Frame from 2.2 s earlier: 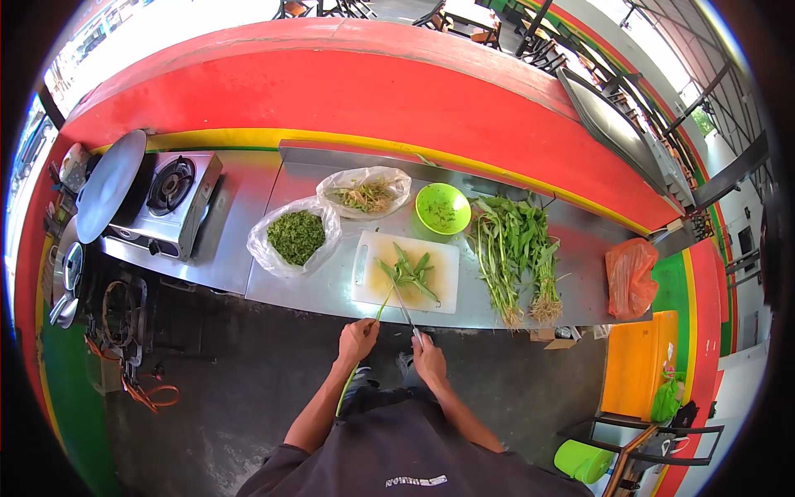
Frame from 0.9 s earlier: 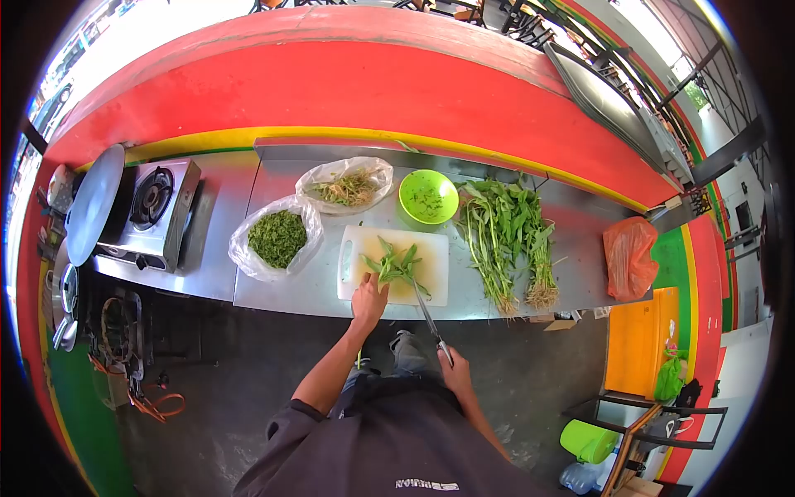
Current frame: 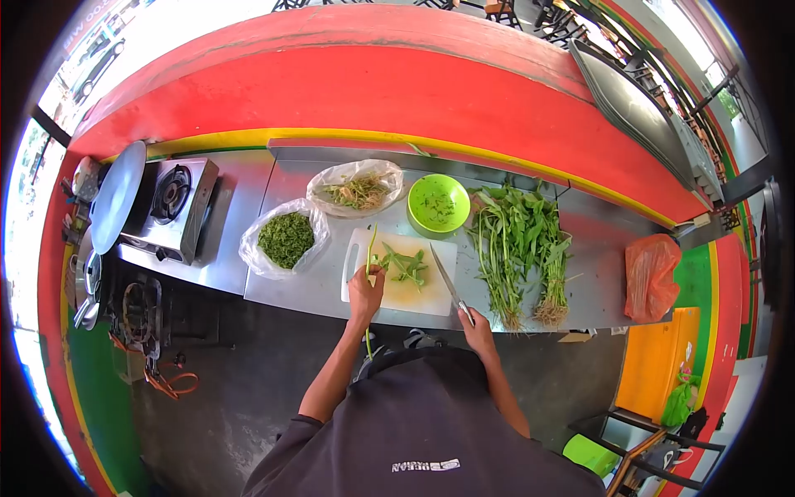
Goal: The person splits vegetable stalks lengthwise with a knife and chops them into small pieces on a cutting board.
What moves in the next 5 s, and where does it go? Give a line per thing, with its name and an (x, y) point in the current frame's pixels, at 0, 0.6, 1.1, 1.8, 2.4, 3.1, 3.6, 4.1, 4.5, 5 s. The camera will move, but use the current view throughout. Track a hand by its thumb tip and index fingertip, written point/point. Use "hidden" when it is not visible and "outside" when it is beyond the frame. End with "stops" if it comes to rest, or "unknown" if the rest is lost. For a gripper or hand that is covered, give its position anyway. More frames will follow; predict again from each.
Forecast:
kitchen knife: (452, 288) (448, 288) (444, 301) (390, 294) (412, 302) (417, 305) (412, 316) (425, 319) (435, 315) (432, 315)
long green vegetable stalk: (368, 292) (361, 308) (356, 302) (344, 319) (367, 310) (374, 287) (370, 293) (347, 279) (357, 267) (360, 269)
small pile of cut green leaves: (405, 266) (405, 266) (405, 266) (363, 265) stops
left hand: (382, 267)/(377, 266) (379, 284)/(371, 284) (362, 281)/(363, 283) (357, 297)/(360, 292) (377, 301)/(382, 293) (366, 249)/(375, 247) (364, 237)/(371, 238) (411, 271)/(411, 268) (412, 283)/(415, 280) (415, 281)/(417, 278)
right hand: (460, 307)/(461, 306) (456, 306)/(455, 304) (448, 321)/(448, 320) (390, 317)/(391, 315) (406, 327)/(403, 332) (395, 339)/(404, 338) (397, 348)/(405, 349) (422, 347)/(422, 347) (437, 346)/(446, 329) (438, 343)/(443, 327)

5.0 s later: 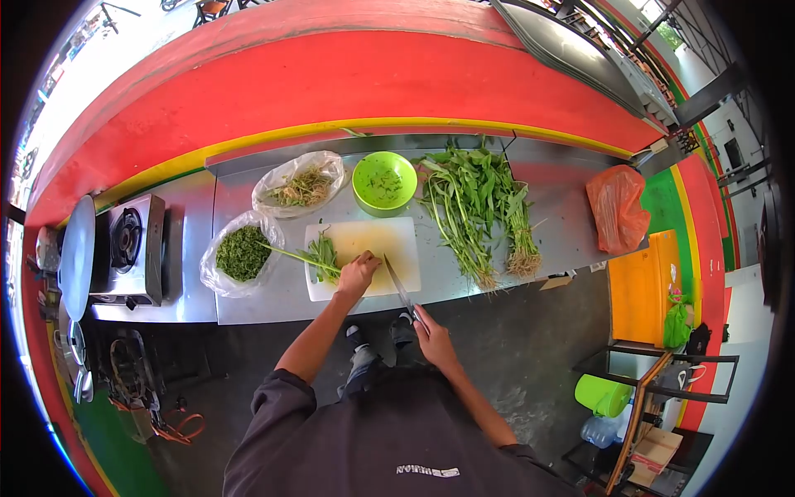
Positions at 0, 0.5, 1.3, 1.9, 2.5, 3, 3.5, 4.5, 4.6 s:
kitchen knife: (402, 293) (402, 288) (398, 281) (395, 276) (394, 274) stops
right hand: (416, 320)/(417, 302) (417, 318)/(418, 300) (409, 311)/(410, 291) (405, 307)/(407, 287) (403, 304)/(406, 284) (402, 300)/(404, 279) stops

